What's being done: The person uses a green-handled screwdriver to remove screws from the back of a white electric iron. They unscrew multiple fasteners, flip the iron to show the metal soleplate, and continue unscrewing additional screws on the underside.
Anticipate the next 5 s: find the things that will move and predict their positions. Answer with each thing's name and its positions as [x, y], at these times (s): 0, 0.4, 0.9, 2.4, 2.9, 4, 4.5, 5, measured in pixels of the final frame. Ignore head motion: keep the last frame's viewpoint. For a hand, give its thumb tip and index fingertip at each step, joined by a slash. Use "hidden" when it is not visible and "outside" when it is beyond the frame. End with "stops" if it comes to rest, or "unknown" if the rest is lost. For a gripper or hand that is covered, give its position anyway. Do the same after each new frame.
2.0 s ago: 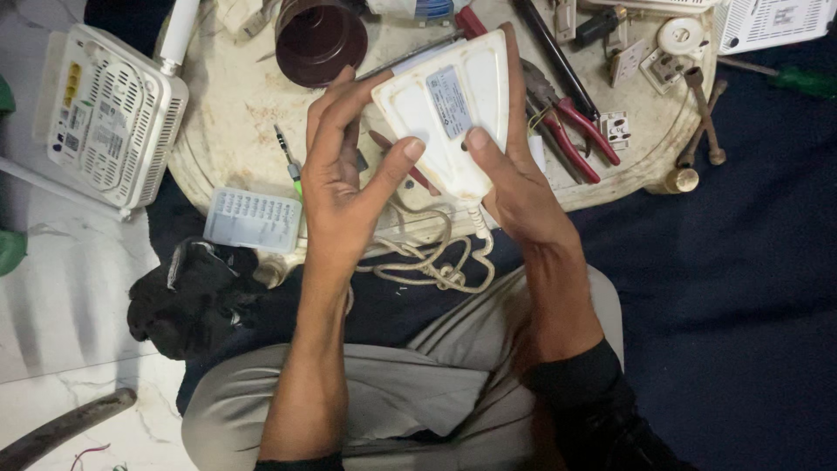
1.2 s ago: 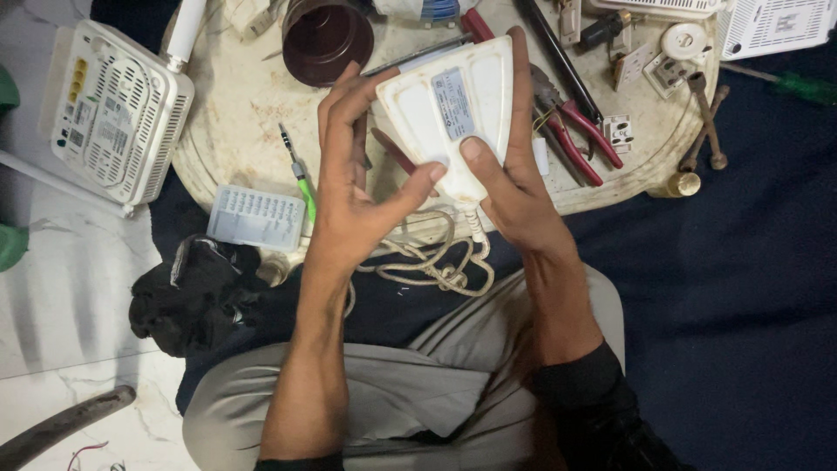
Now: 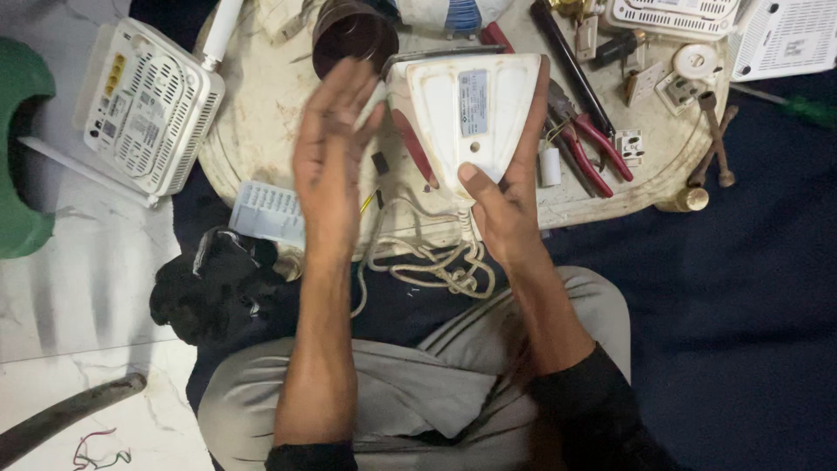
white electric iron: [468, 114] [462, 115] [458, 115] [436, 120] [438, 121] [435, 122] stops
left hand: [348, 124]/[347, 69] [338, 165]/[339, 160] [348, 176]/[339, 172] [446, 169]/[428, 144] [442, 169]/[427, 145] [438, 170]/[423, 147] [431, 171]/[426, 145] [429, 183]/[418, 153]
right hand: [454, 173]/[541, 77] [450, 173]/[538, 79] [444, 171]/[537, 82] [416, 182]/[511, 90] [418, 181]/[511, 92] [417, 187]/[507, 95] [422, 185]/[508, 93] [412, 187]/[502, 92]

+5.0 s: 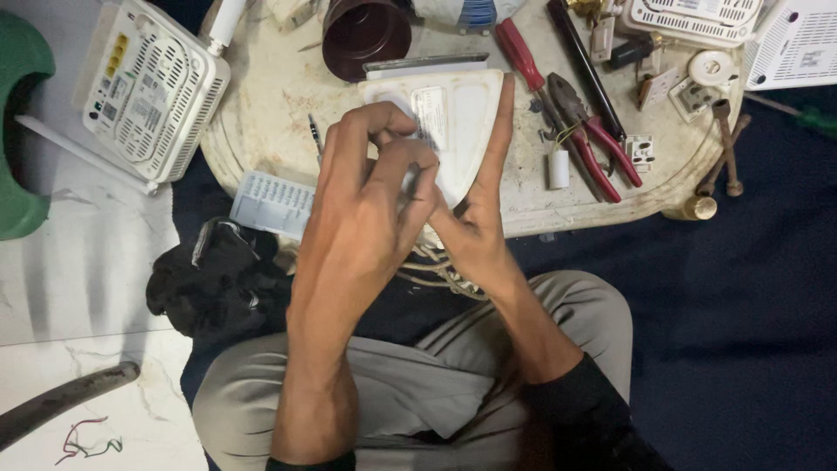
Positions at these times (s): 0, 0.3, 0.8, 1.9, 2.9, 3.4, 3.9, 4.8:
white electric iron: [438, 124] [435, 121] [431, 126] [435, 125] [426, 125] [436, 124] [444, 118] [466, 120]
small metal screw: hidden hidden hidden hidden hidden [433, 164] [446, 152] [466, 150]
left hand: [433, 185]/[424, 155] [430, 180]/[426, 153] [428, 179]/[417, 154] [433, 182]/[424, 154] [422, 168]/[408, 153] [425, 166]/[420, 148] [368, 135]/[357, 123] [330, 159]/[307, 150]
right hand: [415, 187]/[513, 94] [416, 189]/[510, 96] [417, 192]/[507, 99] [417, 189]/[510, 103] [422, 201]/[499, 103] [424, 194]/[517, 106] [435, 180]/[528, 94] [448, 174]/[553, 90]

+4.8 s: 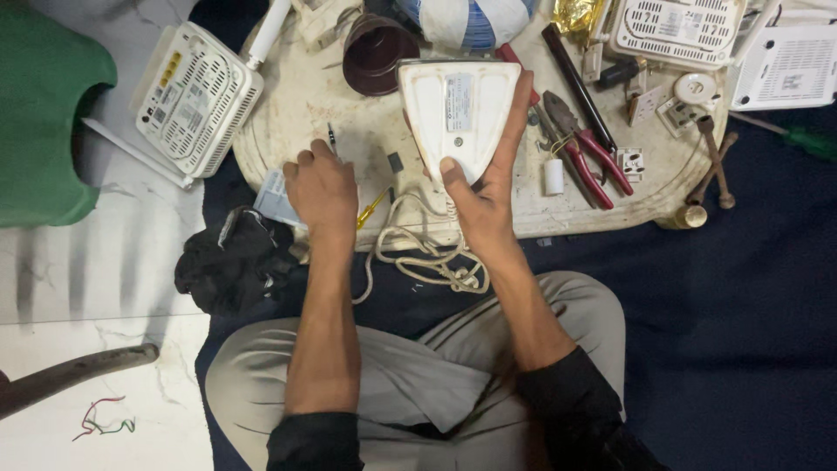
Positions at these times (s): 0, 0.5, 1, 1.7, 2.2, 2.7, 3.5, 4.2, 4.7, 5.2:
white electric iron: [458, 115] [453, 112] [442, 121] [433, 122] [422, 123] [411, 127] [406, 137] [397, 141] [392, 145] [408, 123]
green-handled screwdriver: [332, 139] [345, 126] [376, 206] [375, 192] [373, 184] [357, 189] [355, 192] [348, 197] [331, 204] [355, 194]
small metal screw: [458, 141] [452, 142] [443, 150] [435, 150] [427, 152] [419, 155] [414, 164] [406, 170] [400, 175] hidden
left hand: [345, 169]/[326, 160] [352, 138]/[339, 131] [377, 214]/[371, 178] [382, 204]/[374, 172] [381, 205]/[372, 177] [367, 207]/[360, 187] [364, 211]/[357, 189] [362, 216]/[356, 194] [361, 215]/[348, 193] [419, 187]/[389, 161]
right hand: [443, 163]/[529, 89] [439, 165]/[524, 86] [432, 171]/[511, 95] [426, 173]/[500, 97] [417, 169]/[488, 100] [412, 179]/[474, 101] [405, 183]/[462, 109] [402, 187]/[452, 107] [402, 195]/[441, 120] [419, 178]/[468, 104]

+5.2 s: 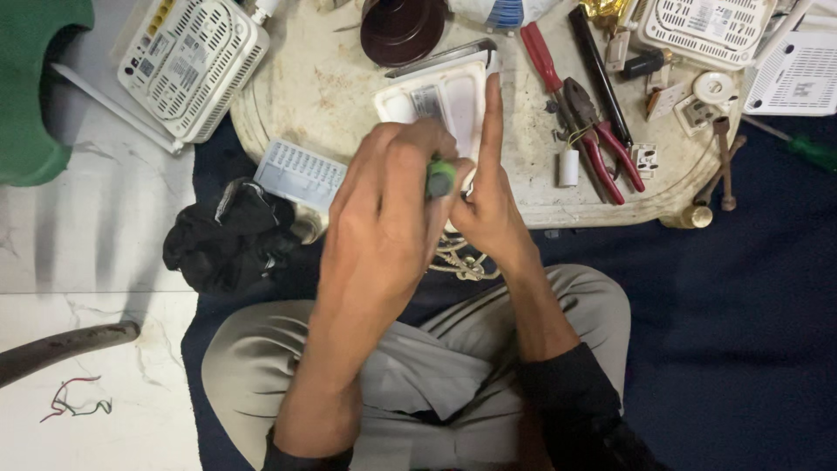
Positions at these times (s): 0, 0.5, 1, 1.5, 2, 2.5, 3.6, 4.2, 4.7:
white electric iron: [433, 105] [480, 89] [488, 87] [484, 88] [488, 88] [497, 94] stops
green-handled screwdriver: [441, 177] [486, 153] [520, 125] [511, 138] [500, 170] [489, 198] [519, 125] hidden hidden
left hand: [462, 175]/[440, 143] [496, 152]/[495, 111] [551, 133]/[516, 102] [541, 145]/[509, 106] [547, 148]/[532, 123] [554, 149]/[522, 137] [533, 138]/[514, 98] [553, 171]/[547, 144] [556, 180]/[552, 154]
right hand: [438, 165]/[501, 89] [461, 147]/[546, 78] [456, 148]/[554, 72] [458, 142]/[554, 70] [457, 148]/[559, 72] [471, 143]/[566, 72] [469, 142]/[564, 70] [454, 147]/[568, 78] [447, 158]/[570, 78]

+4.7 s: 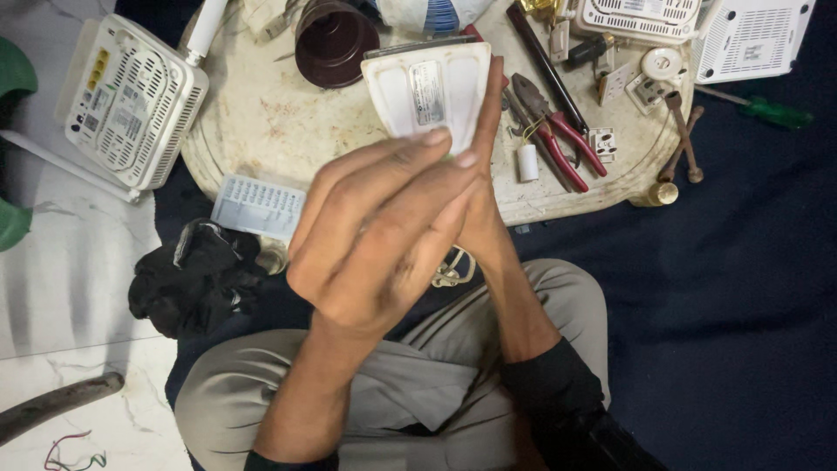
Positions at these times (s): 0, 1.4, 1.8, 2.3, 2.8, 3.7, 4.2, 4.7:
green-handled screwdriver: hidden [437, 141] [440, 146] [426, 156] [423, 149] [416, 152] [441, 141] [431, 151]
left hand: [474, 189]/[455, 166] [457, 181]/[443, 159] [459, 182]/[418, 153] [450, 162]/[421, 132] [447, 154]/[409, 132] [448, 157]/[394, 134] [464, 174]/[446, 145] [454, 174]/[438, 153]
right hand: [392, 169]/[502, 74] [415, 158]/[500, 76] [421, 155]/[499, 80] [407, 160]/[490, 85] [410, 162]/[501, 86] [445, 154]/[493, 86] [449, 161]/[498, 89] [448, 158]/[489, 93]

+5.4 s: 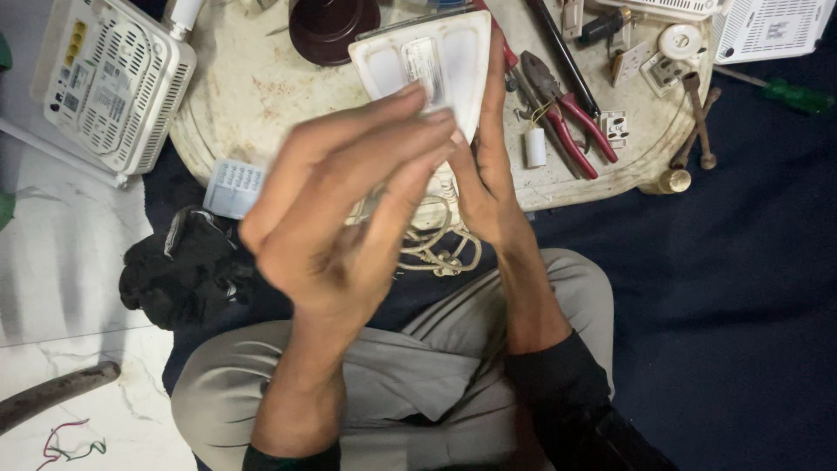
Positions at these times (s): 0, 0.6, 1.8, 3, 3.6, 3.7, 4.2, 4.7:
white electric iron: [426, 71] [423, 70] [419, 76] [427, 82] [427, 84] [428, 85] [433, 86] [430, 93]
green-handled screwdriver: [431, 121] [430, 110] [415, 116] hidden [417, 129] [420, 125] [399, 146] [388, 129]
left hand: [444, 152]/[432, 125] [432, 149]/[441, 118] [424, 151]/[422, 126] [447, 155]/[415, 123] [429, 175]/[417, 153] [429, 169]/[431, 139] [415, 161]/[399, 123] [395, 148]/[368, 105]
right hand: [447, 132]/[496, 58] [447, 130]/[495, 57] [444, 129]/[490, 58] [432, 153]/[498, 67] [430, 162]/[499, 64] [430, 158]/[500, 63] [437, 150]/[504, 63] [432, 156]/[499, 63]

